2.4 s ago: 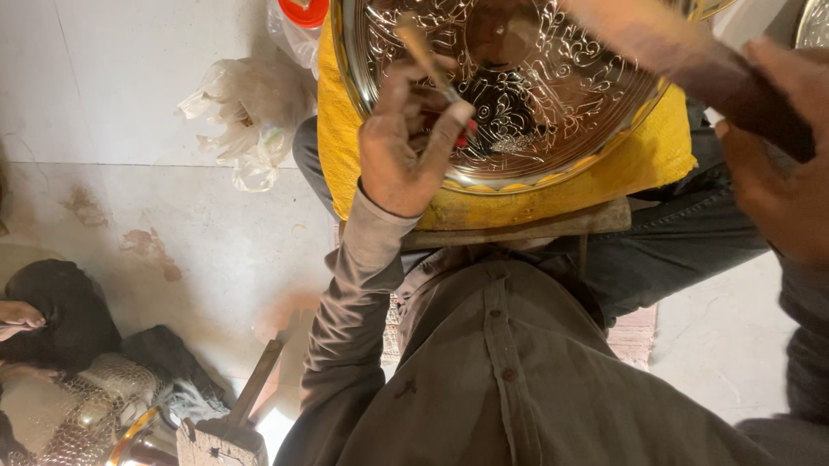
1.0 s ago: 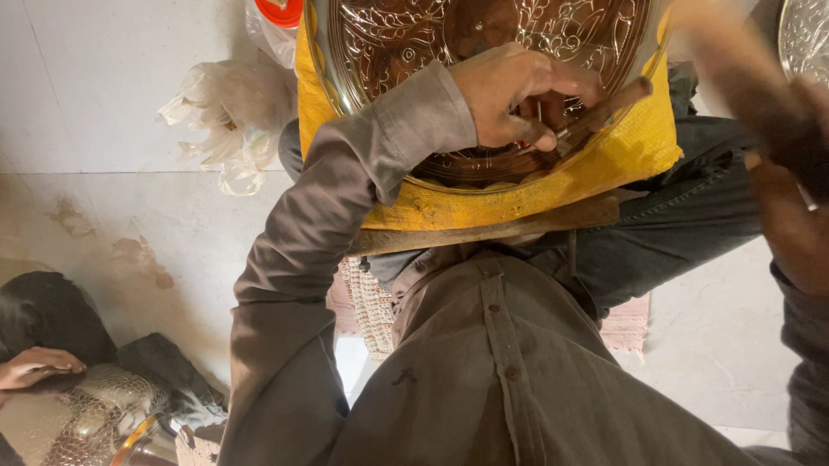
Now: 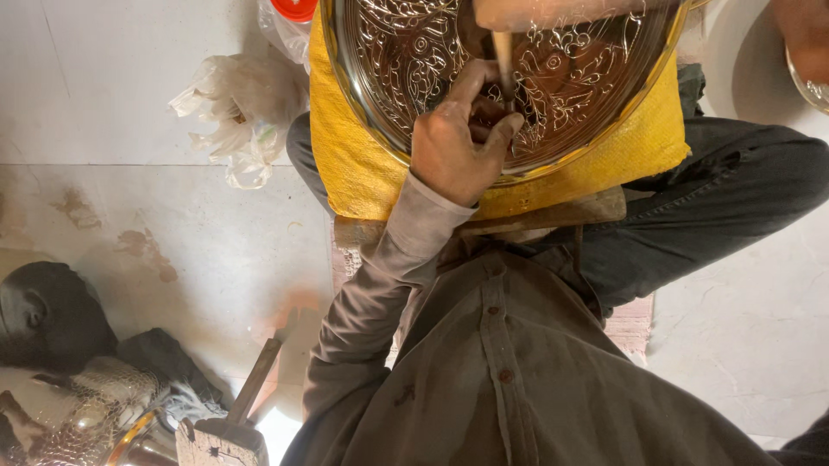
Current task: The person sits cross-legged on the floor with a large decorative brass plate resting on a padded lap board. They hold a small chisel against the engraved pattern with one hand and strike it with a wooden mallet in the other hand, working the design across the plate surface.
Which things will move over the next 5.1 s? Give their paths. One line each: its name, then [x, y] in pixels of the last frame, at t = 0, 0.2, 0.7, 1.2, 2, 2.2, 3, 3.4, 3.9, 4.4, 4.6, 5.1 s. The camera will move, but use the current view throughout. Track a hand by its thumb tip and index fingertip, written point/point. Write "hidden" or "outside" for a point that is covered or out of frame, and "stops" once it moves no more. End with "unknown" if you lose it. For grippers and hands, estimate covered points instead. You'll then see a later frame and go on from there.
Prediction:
small wooden-handled chisel: [506, 80] [499, 85] [499, 80] [561, 83] [579, 119] [573, 119] [568, 109] [571, 119] [550, 90] [576, 132] [573, 144] [572, 156]
wooden mallet stick: [596, 8] [638, 1] [669, 11] [703, 22] [733, 96] [793, 99] [740, 94] [716, 94] [724, 61] [753, 118] [756, 147] [688, 180]
left hand: [514, 118]/[500, 81] [512, 108]/[494, 83] [514, 110]/[496, 80] [548, 119]/[557, 80] [550, 141]/[584, 97] [557, 140]/[586, 82] [546, 142]/[579, 89] [552, 145]/[578, 87] [540, 124]/[555, 73] [542, 150]/[584, 107] [539, 161]/[586, 124] [532, 167]/[583, 142]
right hand: [741, 68]/[737, 22] [741, 70]/[742, 20] [744, 67]/[746, 11] [747, 123]/[761, 65] [768, 146]/[780, 100] [769, 148]/[788, 94] [747, 167]/[787, 111] [758, 161]/[776, 116] [759, 117]/[762, 61] [725, 195]/[761, 137] [704, 216]/[759, 166] [696, 229]/[744, 197]

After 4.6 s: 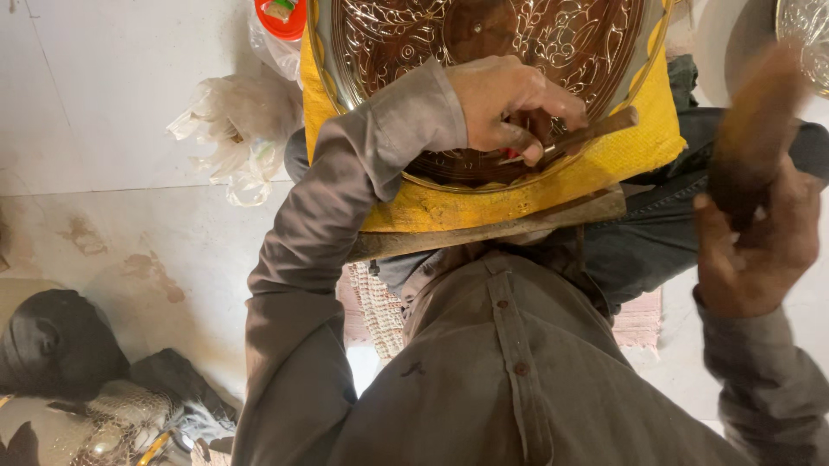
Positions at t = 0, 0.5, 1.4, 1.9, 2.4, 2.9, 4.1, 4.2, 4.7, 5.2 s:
small wooden-handled chisel: [570, 141] [570, 152] [560, 154] [547, 117] [548, 116] [520, 89] [507, 91] [498, 89] [472, 83] [484, 82]
wooden mallet stick: [755, 132] [688, 169] [751, 171] [704, 139] [735, 108] [670, 43] [703, 24] [652, 31] [623, 41] [643, 64]
left hand: [537, 160]/[581, 119] [530, 166]/[580, 138] [522, 169]/[565, 137] [519, 146]/[544, 101] [518, 144]/[541, 101] [510, 121]/[517, 94] [494, 121]/[503, 96] [491, 116]/[497, 82] [476, 114]/[466, 84] [482, 117]/[480, 82]
right hand: [708, 204]/[760, 152] [701, 218]/[747, 183] [707, 220]/[761, 175] [713, 197]/[742, 139] [726, 167]/[760, 104] [737, 73]/[726, 27] [725, 73]/[728, 9] [726, 67]/[725, 4] [720, 64]/[716, 4] [719, 61]/[708, 2]

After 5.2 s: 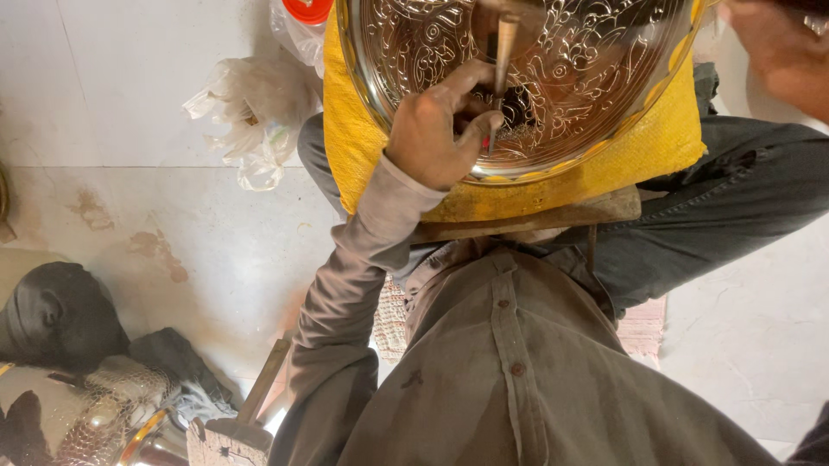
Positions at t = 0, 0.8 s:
small wooden-handled chisel: [500, 80] [387, 39]
wooden mallet stick: [662, 72] [690, 108]
left hand: [496, 116]/[496, 81] [411, 66]/[393, 28]
right hand: [740, 73]/[733, 12] [737, 148]/[737, 89]

